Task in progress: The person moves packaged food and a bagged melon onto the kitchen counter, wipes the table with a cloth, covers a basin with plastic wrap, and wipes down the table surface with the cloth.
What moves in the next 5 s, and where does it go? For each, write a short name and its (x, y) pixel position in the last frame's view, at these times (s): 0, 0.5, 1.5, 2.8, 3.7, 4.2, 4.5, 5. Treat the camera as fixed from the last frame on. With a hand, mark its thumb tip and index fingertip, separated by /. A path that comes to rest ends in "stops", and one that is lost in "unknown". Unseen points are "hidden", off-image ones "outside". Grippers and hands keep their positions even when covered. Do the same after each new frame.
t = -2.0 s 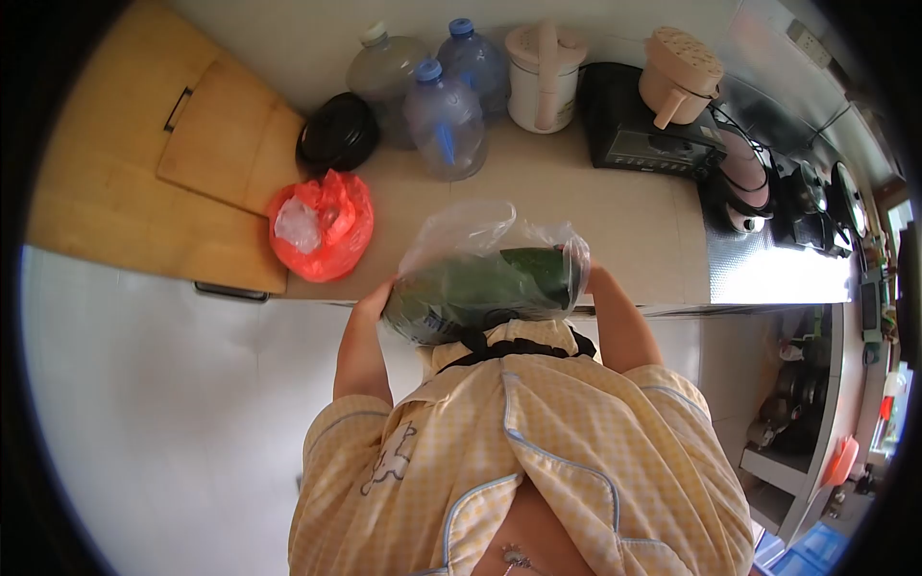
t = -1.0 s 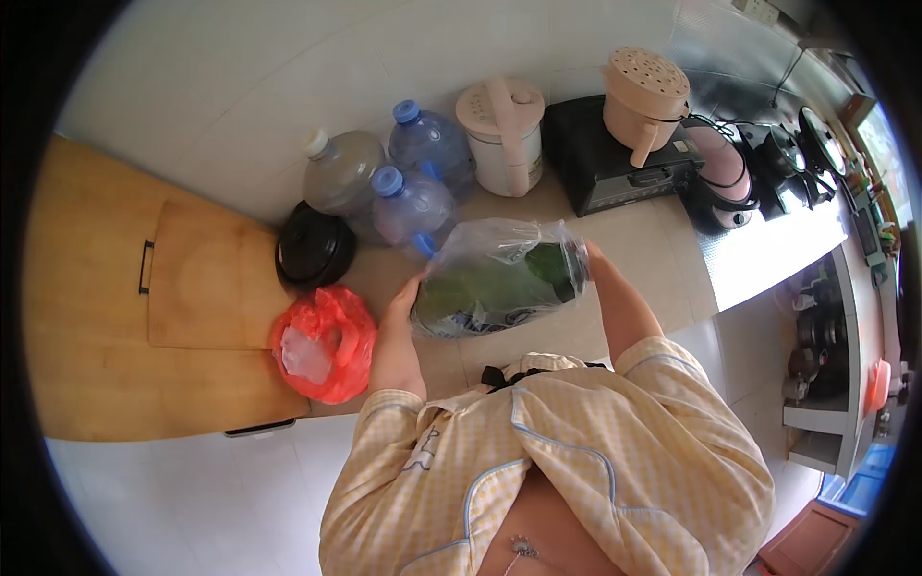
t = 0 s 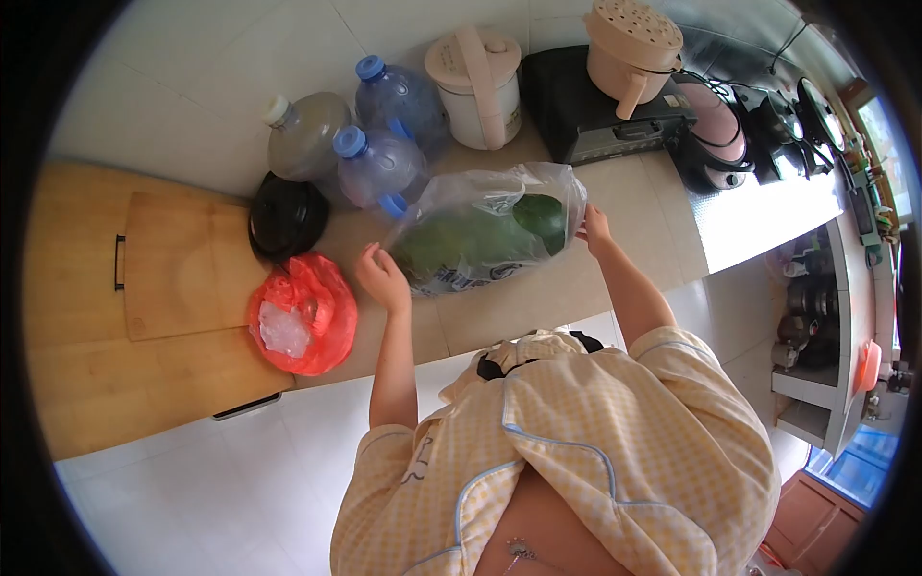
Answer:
left hand: (378, 250)/(372, 246) (531, 310)/(538, 301) (607, 348)/(615, 341) (740, 410)/(737, 411) outside unknown
right hand: (579, 201)/(572, 205) (616, 266)/(606, 261) (672, 386)/(665, 384) (703, 465)/(700, 465) outside outside outside outside

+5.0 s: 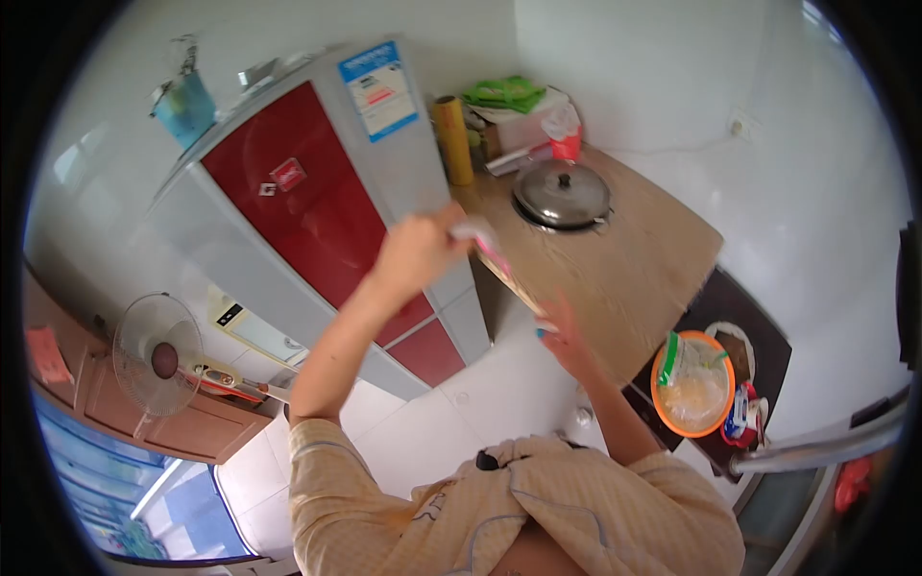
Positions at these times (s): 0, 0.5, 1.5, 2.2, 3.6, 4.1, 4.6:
pink-edged cleaning cloth: (490, 252) (579, 355) (618, 319) (647, 300) (656, 284) (609, 308) (607, 304)
left hand: (463, 237)/(451, 219) (556, 349)/(556, 343) (572, 314)/(578, 318) (644, 301)/(654, 289) (651, 281)/(660, 271) (599, 309)/(611, 295) (604, 303)/(609, 287)
right hand: (539, 331)/(548, 296) (606, 358)/(599, 358) (597, 363)/(600, 360) (647, 304)/(660, 295) (654, 286)/(668, 277) (604, 313)/(619, 301) (607, 305)/(623, 293)

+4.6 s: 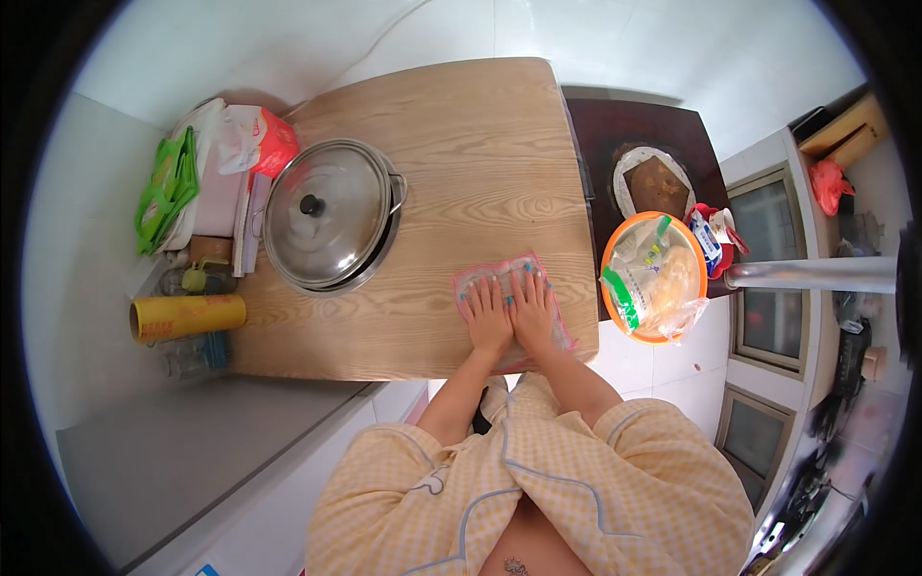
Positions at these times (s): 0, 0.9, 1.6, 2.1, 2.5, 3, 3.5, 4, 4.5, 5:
pink-edged cleaning cloth: (511, 310) (480, 155) (478, 151) (476, 255) (465, 313) (457, 284) (438, 192) (437, 188) (474, 317) (501, 294)
left hand: (504, 305)/(492, 281) (473, 144)/(464, 126) (470, 142)/(461, 124) (469, 254)/(456, 231) (459, 317)/(445, 293) (474, 265)/(451, 235) (450, 169)/(437, 141) (453, 167)/(430, 148) (496, 309)/(477, 281) (517, 262)/(491, 242)
right hand: (509, 303)/(514, 275) (478, 141)/(478, 119) (475, 140)/(477, 119) (473, 250)/(475, 221) (473, 319)/(468, 288) (517, 282)/(548, 236) (516, 284)/(546, 236) (514, 284)/(545, 237) (537, 301)/(541, 268) (626, 388)/(620, 371)

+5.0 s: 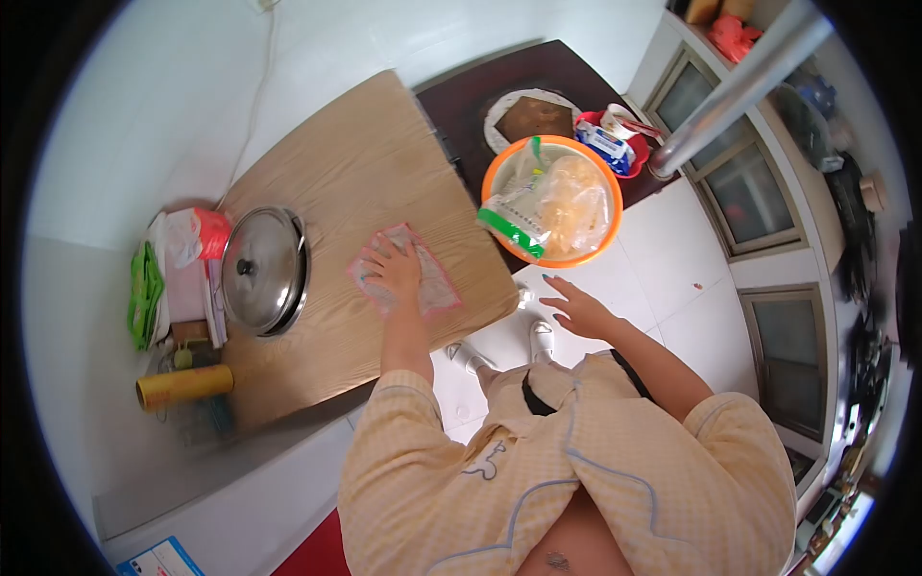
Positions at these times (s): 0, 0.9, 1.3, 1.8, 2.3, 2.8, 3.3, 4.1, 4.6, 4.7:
pink-edged cleaning cloth: (403, 276) (474, 306) (453, 296) (349, 255) (339, 240) (406, 307) (425, 329) (355, 277) (332, 239) (337, 248)
left hand: (405, 242)/(375, 235) (514, 303)/(503, 278) (495, 293)/(483, 264) (368, 229)/(349, 210) (360, 220)/(342, 202) (435, 296)/(413, 273) (457, 316)/(433, 301) (367, 244)/(343, 234) (343, 208)/(323, 198) unknown
right hand: (557, 318)/(541, 302) (525, 316)/(513, 288) (494, 298)/(485, 268) (469, 309)/(474, 250) (470, 311)/(472, 250) unknown

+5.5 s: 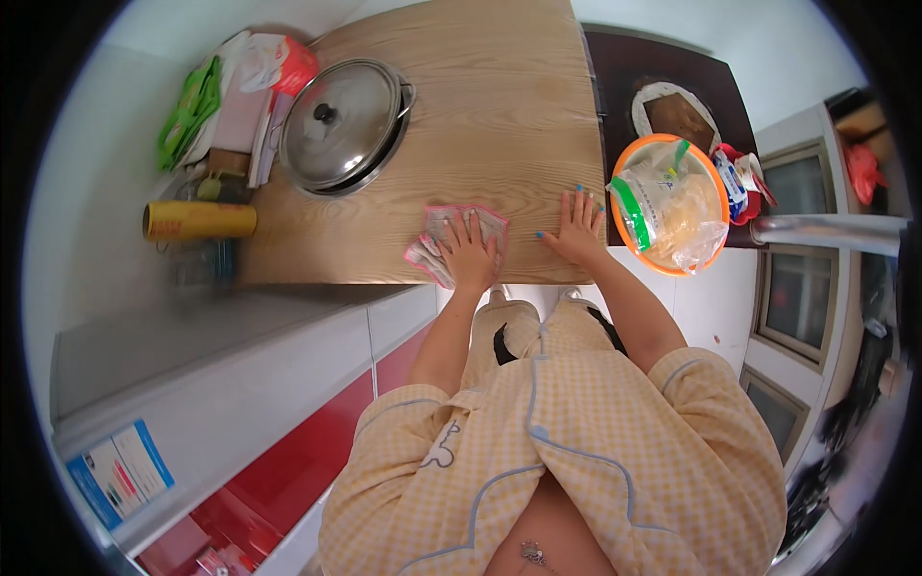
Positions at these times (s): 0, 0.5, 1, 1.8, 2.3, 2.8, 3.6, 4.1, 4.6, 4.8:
pink-edged cleaning cloth: (457, 245) (459, 252) (427, 185) (419, 157) (432, 204) (446, 256) (338, 226) (285, 208) (311, 229) (323, 232)
left hand: (489, 239)/(469, 213) (489, 245)/(469, 220) (455, 164)/(438, 138) (449, 152)/(434, 127) unknown
right hand: (542, 233)/(566, 193) (548, 232)/(565, 194) (509, 231)/(528, 179) (509, 235)/(527, 181) (514, 235)/(527, 181) (525, 235)/(527, 184) (427, 207)/(445, 163) (422, 213)/(441, 160) (422, 211)/(441, 160) (440, 212)/(442, 167)

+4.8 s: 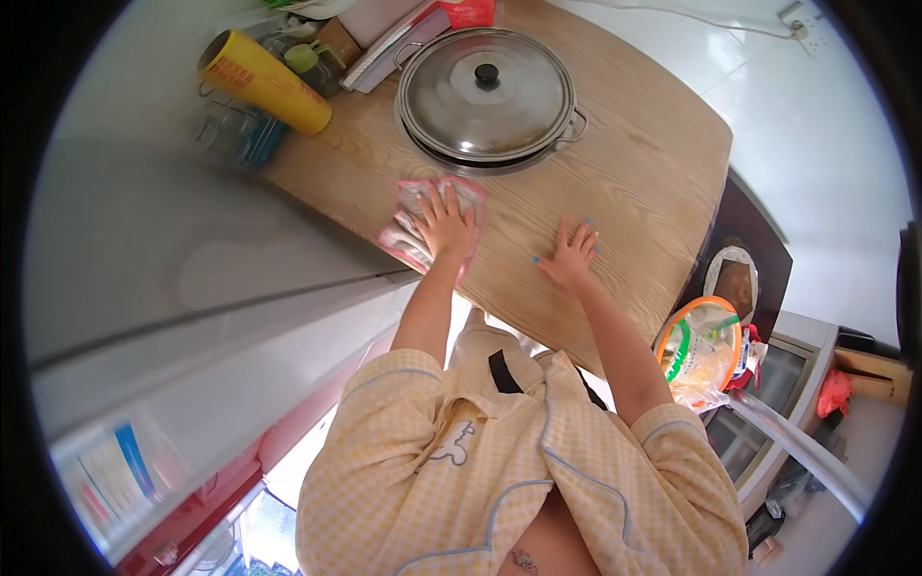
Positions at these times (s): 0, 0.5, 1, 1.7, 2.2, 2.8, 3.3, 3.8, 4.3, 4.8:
pink-edged cleaning cloth: (407, 195) (442, 231) (481, 270) (331, 178) (322, 166) (441, 241) (476, 274) (419, 218) (374, 139) (368, 134)
right hand: (538, 258)/(565, 220) (560, 310)/(568, 275) (548, 292)/(560, 257) (505, 270)/(548, 214) (507, 269)/(546, 215) (535, 276)/(549, 237) (546, 297)/(558, 260) (540, 258)/(557, 221) (520, 261)/(554, 215) (522, 260)/(554, 217)

